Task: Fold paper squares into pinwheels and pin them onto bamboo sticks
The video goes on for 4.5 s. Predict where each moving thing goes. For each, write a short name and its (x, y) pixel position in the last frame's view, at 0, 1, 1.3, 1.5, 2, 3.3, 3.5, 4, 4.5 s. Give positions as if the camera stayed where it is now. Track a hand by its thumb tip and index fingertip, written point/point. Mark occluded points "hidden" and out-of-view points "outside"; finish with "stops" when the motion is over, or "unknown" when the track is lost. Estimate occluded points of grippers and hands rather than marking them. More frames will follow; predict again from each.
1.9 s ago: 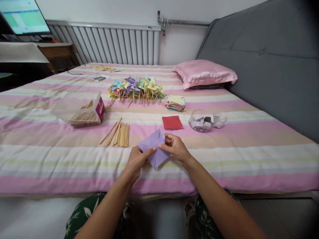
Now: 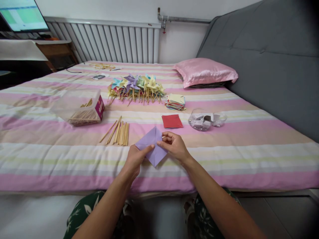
purple paper pinwheel: (154, 146) (146, 142) (146, 141) (146, 141) (148, 140) (150, 140) (150, 140) (149, 140) (153, 141)
left hand: (156, 145)/(154, 141) (147, 141)/(145, 138) (148, 141)/(146, 138) (149, 141)/(146, 137) (151, 141)/(148, 139) (154, 143)/(151, 141) (154, 143)/(151, 141) (151, 141)/(148, 137) (156, 142)/(154, 139)
right hand: (157, 142)/(158, 136) (151, 151)/(149, 150) (152, 146)/(152, 148) (152, 145)/(153, 147) (153, 142)/(155, 146) (156, 142)/(158, 148) (155, 142)/(158, 147) (154, 142)/(164, 132) (157, 140)/(160, 143)

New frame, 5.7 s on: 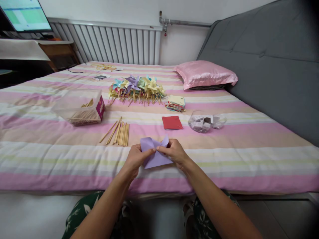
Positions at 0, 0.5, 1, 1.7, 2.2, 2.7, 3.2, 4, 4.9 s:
purple paper pinwheel: (155, 151) (153, 149) (147, 145) (146, 143) (147, 142) (151, 141) (151, 141) (152, 142) (154, 151)
left hand: (157, 149)/(156, 149) (157, 149)/(155, 147) (148, 142)/(145, 142) (146, 141)/(143, 139) (149, 142)/(147, 140) (152, 142)/(150, 139) (153, 142)/(150, 140) (153, 143)/(151, 140) (152, 146)/(152, 148)
right hand: (156, 148)/(163, 151) (155, 147)/(158, 149) (161, 139)/(164, 133) (147, 154)/(145, 152) (151, 146)/(151, 147) (155, 143)/(155, 146) (155, 143)/(155, 146) (155, 144)/(165, 133) (157, 148)/(160, 136)

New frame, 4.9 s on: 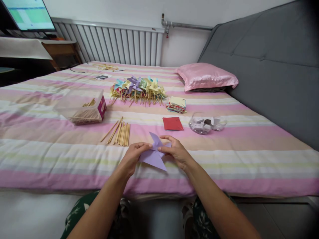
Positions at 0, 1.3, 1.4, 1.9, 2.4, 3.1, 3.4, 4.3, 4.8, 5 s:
purple paper pinwheel: (155, 151) (154, 149) (154, 149) (152, 149) (144, 143) (148, 142) (150, 141) (153, 140) stops
left hand: (153, 146)/(153, 149) (155, 147)/(153, 148) (155, 146)/(153, 148) (153, 145)/(149, 149) (145, 140)/(143, 141) (149, 142)/(145, 146) (151, 142)/(147, 147) (154, 143)/(153, 144) stops
right hand: (158, 148)/(161, 137) (157, 146)/(158, 140) (158, 146)/(158, 141) (163, 138)/(166, 133) (152, 154)/(147, 149) (152, 148)/(152, 150) (154, 146)/(154, 150) (155, 145)/(155, 148) stops

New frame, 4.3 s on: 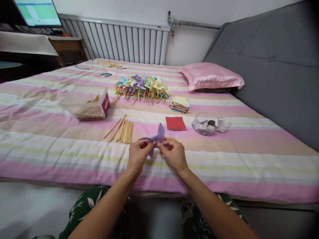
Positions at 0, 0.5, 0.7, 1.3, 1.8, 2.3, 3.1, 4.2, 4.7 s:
purple paper pinwheel: (156, 139) (158, 139) (158, 139) (154, 137) (149, 140) stops
left hand: (157, 142)/(156, 142) (159, 142)/(158, 142) (159, 143)/(158, 143) (155, 140)/(151, 143) (151, 142)/(147, 142) stops
right hand: (158, 144)/(158, 147) (159, 144)/(159, 146) (160, 144)/(159, 146) (159, 142)/(159, 142) (225, 122)/(225, 115) (219, 129)/(219, 128) (216, 132)/(217, 130) (221, 127)/(221, 129) (220, 127)/(221, 127)

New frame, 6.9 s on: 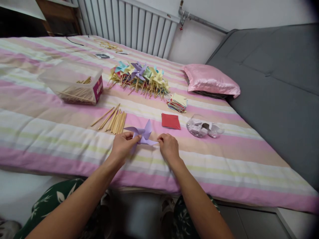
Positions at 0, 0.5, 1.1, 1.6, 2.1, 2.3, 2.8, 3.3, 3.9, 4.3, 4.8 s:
purple paper pinwheel: (143, 136) (143, 134) (152, 136) (151, 138) (150, 138) (150, 138) (152, 139) stops
small metal pin: (158, 139) (166, 132) (150, 141) (151, 141) (151, 140) (151, 141) hidden hidden hidden hidden hidden
left hand: (143, 137)/(140, 140) (143, 135)/(140, 139) (151, 138)/(146, 145) (152, 140)/(144, 146) (151, 140)/(144, 147) (152, 141)/(145, 148) (153, 142)/(147, 149) (153, 142)/(150, 147) (152, 142)/(146, 151) (152, 142)/(146, 150) (152, 142)/(148, 149)
right hand: (161, 140)/(157, 140) (167, 133)/(165, 133) (152, 142)/(151, 141) (154, 141)/(153, 140) (154, 141)/(153, 141) (154, 141)/(153, 142) (155, 142)/(155, 143) (154, 142)/(152, 140) stops

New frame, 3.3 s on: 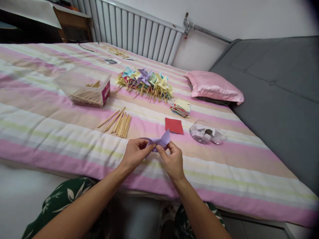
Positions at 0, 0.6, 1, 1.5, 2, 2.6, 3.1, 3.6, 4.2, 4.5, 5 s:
purple paper pinwheel: (158, 143) (157, 143) (157, 143) (157, 143) (158, 142) (159, 142) (158, 143) (158, 145) (165, 141) (163, 142) (161, 144)
left hand: (157, 145)/(154, 150) (157, 145)/(150, 154) (156, 145)/(151, 153) (156, 145)/(152, 152) (157, 145)/(155, 145) (156, 145)/(157, 146) (158, 146)/(156, 148) (158, 150)/(156, 148) (158, 154)/(149, 165) (157, 152)/(151, 164) (151, 143)/(149, 155)
right hand: (158, 146)/(157, 143) (158, 146)/(155, 143) (158, 146)/(156, 144) (158, 145)/(156, 143) (159, 144)/(156, 142) (159, 145)/(156, 143) (159, 145)/(157, 143) (157, 147)/(157, 146) (165, 141)/(164, 141) (163, 142)/(162, 142) (160, 144)/(160, 145)

